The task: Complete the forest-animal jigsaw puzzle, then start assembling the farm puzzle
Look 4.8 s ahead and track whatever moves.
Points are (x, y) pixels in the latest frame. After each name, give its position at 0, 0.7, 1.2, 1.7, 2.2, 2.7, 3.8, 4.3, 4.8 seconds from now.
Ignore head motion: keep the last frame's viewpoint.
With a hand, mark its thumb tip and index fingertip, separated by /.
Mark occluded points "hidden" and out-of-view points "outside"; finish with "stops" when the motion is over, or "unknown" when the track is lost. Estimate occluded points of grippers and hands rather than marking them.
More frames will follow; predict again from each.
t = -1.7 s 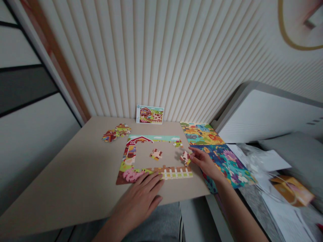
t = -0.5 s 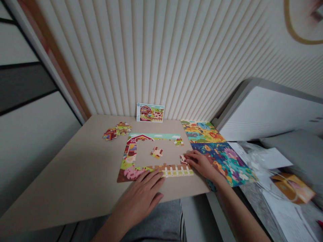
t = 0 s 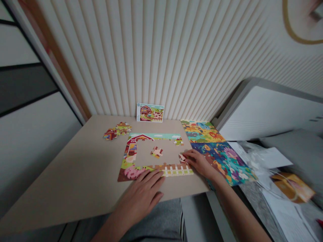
cow-patterned puzzle piece with green edge: (183, 159) (166, 159) (156, 160) (158, 162) (158, 162) (158, 162) (158, 162) (157, 162) (181, 147)
cow-patterned puzzle piece: (157, 152) (157, 152) (154, 151) (187, 155) (184, 158) stops
right hand: (187, 159)/(182, 155) (170, 156)/(168, 153) (157, 153)/(158, 148) (186, 150)/(185, 150) (185, 153)/(183, 154) (183, 156)/(181, 153) (185, 160)/(183, 162) (159, 167)/(159, 159) (185, 145)/(182, 145)

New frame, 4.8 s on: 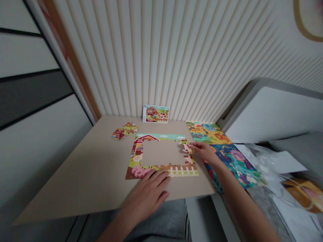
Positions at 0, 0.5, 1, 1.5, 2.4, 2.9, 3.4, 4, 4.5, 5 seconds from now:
cow-patterned puzzle piece with green edge: (187, 148) (187, 150) (186, 150) (185, 150) (185, 149) hidden hidden hidden (180, 142) (180, 142)
barn window puzzle piece: (120, 134) (120, 134) (120, 134) (120, 134) (120, 134) (120, 134) (120, 134) (120, 134) (120, 134) (145, 146)
left hand: (168, 194)/(174, 180) (168, 193)/(174, 179) (168, 193)/(174, 180) (167, 193)/(173, 178) (166, 193)/(172, 179) (163, 188)/(170, 175) (145, 154)/(145, 139) (141, 143)/(143, 135) (125, 137)/(120, 133) (145, 153)/(150, 136)
right hand: (190, 146)/(188, 146) (190, 149)/(188, 149) (189, 149)/(187, 149) (188, 152)/(184, 147) (184, 154)/(183, 149) (183, 155)/(182, 145) (181, 150)/(180, 140) (181, 150)/(180, 140) (180, 139)/(179, 131) (153, 143)/(151, 139)

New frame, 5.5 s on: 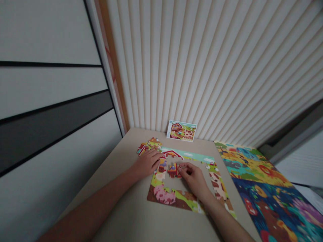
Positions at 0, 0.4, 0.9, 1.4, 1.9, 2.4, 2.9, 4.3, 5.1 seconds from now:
barn window puzzle piece: (174, 169) (168, 165) (167, 166) (166, 168) (171, 169) stops
red puzzle piece with white stripe: (142, 149) (142, 149) (142, 149) (142, 149) (143, 149) (142, 146) (143, 145) (186, 157) (181, 159)
left hand: (160, 162)/(165, 157) (160, 163)/(165, 161) (165, 167)/(167, 165) (163, 164)/(165, 160) (147, 153)/(143, 148) (145, 148)/(144, 144) (147, 144)/(146, 145) (164, 165)/(167, 163) (167, 169)/(170, 165)
right hand: (179, 168)/(178, 167) (175, 164)/(176, 167) (174, 165)/(176, 167) (173, 165)/(176, 169) (181, 166)/(183, 174) (181, 167)/(183, 174) (180, 167)/(182, 174) (190, 156)/(189, 160) (184, 161)/(184, 163)

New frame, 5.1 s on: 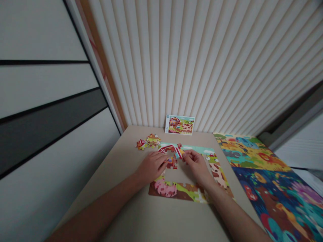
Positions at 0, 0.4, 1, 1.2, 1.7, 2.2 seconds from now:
left hand: (167, 163)/(170, 159) (159, 155)/(161, 154) (162, 158)/(165, 155) (162, 159)/(165, 156) (162, 159)/(166, 157) (163, 161)/(167, 157)
right hand: (183, 154)/(183, 156) (187, 152)/(187, 149) (183, 155)/(184, 155) (183, 154)/(183, 155) (183, 158)/(184, 147) (183, 160)/(183, 156)

